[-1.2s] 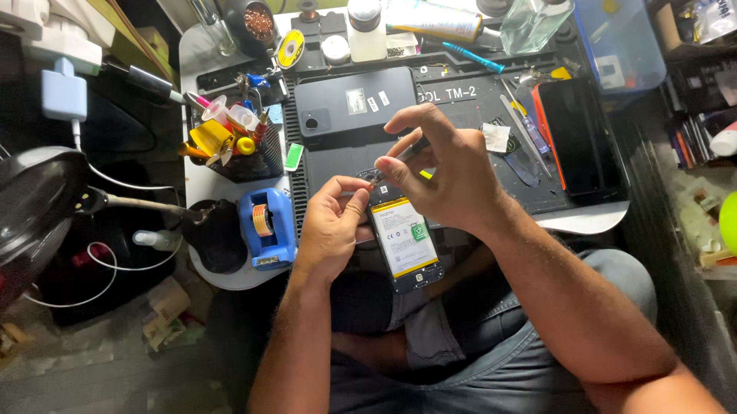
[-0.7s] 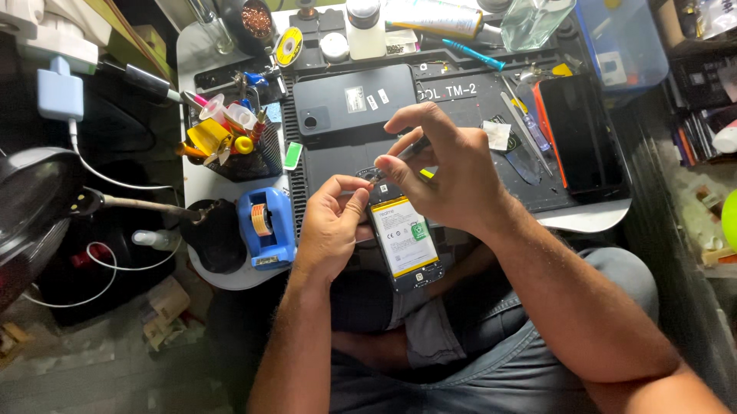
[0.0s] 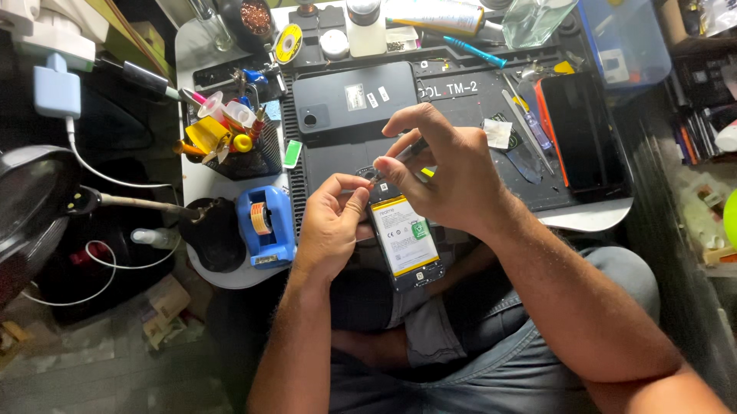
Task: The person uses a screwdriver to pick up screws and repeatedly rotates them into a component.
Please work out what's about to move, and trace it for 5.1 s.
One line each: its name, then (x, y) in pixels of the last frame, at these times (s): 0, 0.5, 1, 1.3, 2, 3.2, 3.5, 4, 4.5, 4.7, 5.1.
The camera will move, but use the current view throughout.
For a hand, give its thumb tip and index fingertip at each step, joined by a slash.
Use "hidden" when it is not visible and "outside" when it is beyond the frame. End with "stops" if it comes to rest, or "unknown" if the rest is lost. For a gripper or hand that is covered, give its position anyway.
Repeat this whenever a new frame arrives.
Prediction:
dark precision screwdriver: (410, 151) (413, 147) (406, 149) (401, 149) (384, 160) (373, 159) (375, 162) hidden hidden hidden hidden
left hand: (363, 187)/(373, 185) (374, 201)/(375, 176) (364, 200)/(360, 168) (367, 199)/(361, 162) (371, 205)/(363, 164) (376, 214)/(368, 169) (377, 216)/(369, 169) (378, 216)/(368, 169) stops
right hand: (384, 166)/(383, 130) (386, 158)/(389, 124) (382, 158)/(388, 126) (376, 158)/(382, 127) (372, 172)/(360, 146) (360, 175)/(358, 146) (365, 168)/(364, 146) (366, 169)/(374, 157) (360, 171)/(363, 145) (361, 162)/(373, 149) (363, 163)/(376, 153)

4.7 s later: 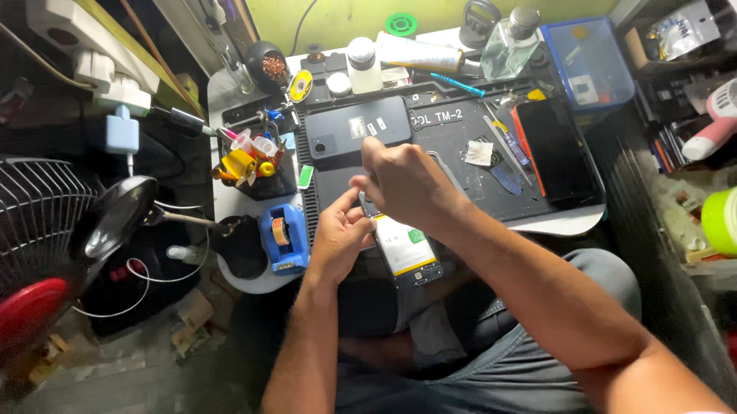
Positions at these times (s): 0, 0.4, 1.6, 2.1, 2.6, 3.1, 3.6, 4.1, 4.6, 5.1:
opened smartphone with exposed battery: (401, 239) (402, 240) (400, 239) (400, 236) (397, 235) (391, 244) (372, 248) (376, 231) (378, 230) (390, 241)
dark precision screwdriver: hidden hidden hidden (400, 164) (476, 144) (449, 152) stops
left hand: (376, 224)/(368, 186) (375, 225)/(365, 188) (377, 222)/(368, 183) (374, 224)/(363, 184) (387, 218)/(372, 186) (371, 225)/(358, 199) (360, 217)/(362, 201) (343, 203)/(376, 181) (325, 186)/(373, 168) (386, 189)/(393, 197)
right hand: (361, 180)/(371, 169) (363, 181)/(373, 172) (366, 181)/(363, 165) (378, 167)/(374, 145) (473, 150)/(473, 148) (453, 162)/(458, 157) (443, 181)/(447, 172) (430, 191)/(436, 183) (431, 186)/(430, 182) (424, 181)/(418, 179)

